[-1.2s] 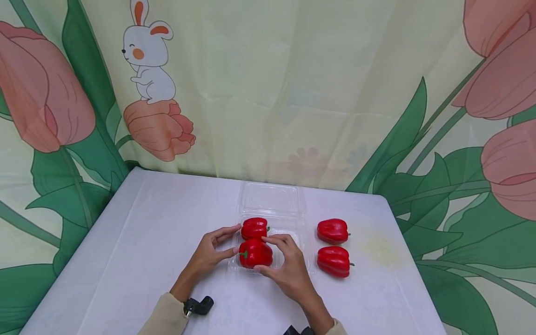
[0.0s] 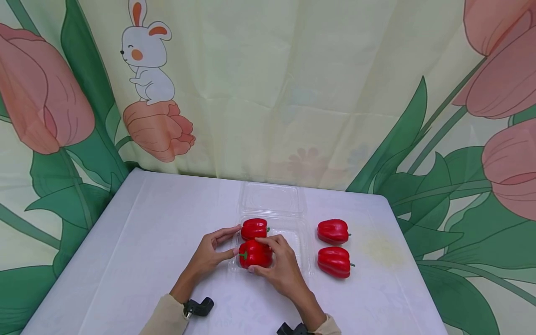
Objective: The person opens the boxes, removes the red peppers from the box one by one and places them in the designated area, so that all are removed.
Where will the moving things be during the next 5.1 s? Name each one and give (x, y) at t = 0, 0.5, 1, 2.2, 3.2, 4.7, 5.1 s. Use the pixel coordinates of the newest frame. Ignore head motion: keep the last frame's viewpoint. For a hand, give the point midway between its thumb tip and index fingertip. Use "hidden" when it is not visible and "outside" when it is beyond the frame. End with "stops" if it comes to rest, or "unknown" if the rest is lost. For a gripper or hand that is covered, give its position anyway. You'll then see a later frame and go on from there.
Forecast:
red bell pepper: (255, 254) (256, 254) (259, 252) (280, 240) (303, 227) (343, 224) (349, 224)
right hand: (254, 255) (253, 254) (258, 251) (280, 241) (309, 227) (350, 223) (356, 222)

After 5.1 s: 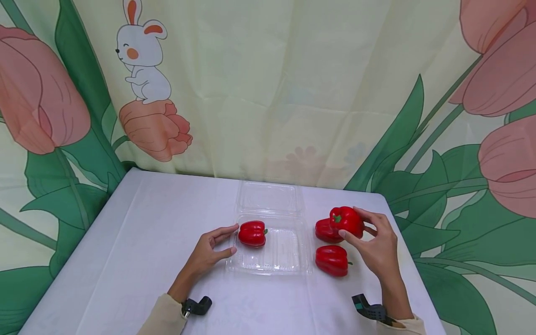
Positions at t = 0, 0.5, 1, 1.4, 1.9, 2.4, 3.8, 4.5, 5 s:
red bell pepper: (347, 222) (354, 222) (361, 223) (367, 225) (371, 227) hidden (368, 229) stops
right hand: (354, 221) (361, 220) (369, 222) (374, 222) (376, 225) unknown

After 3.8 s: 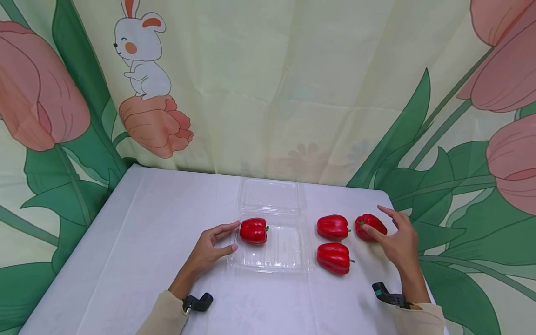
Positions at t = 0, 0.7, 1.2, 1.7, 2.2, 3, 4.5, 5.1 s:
right hand: (378, 217) (367, 213) (347, 215) (326, 216) (311, 217) (288, 218) (260, 228) (254, 229)

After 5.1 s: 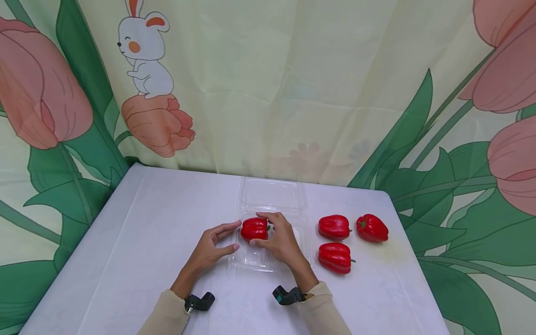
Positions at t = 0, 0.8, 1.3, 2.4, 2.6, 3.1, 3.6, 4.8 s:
red bell pepper: (255, 230) (257, 231) (262, 227) (280, 221) (285, 221) (297, 219) (311, 219) (339, 225)
right hand: (256, 228) (259, 229) (265, 226) (284, 221) (289, 220) (303, 218) (317, 218) (346, 224)

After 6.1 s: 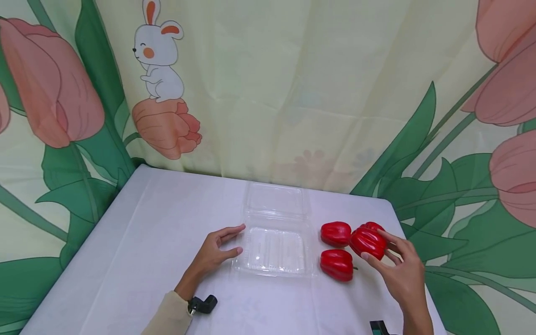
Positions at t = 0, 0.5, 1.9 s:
red bell pepper: (368, 243) (378, 252) (380, 264)
right hand: (378, 242) (387, 250) (389, 261)

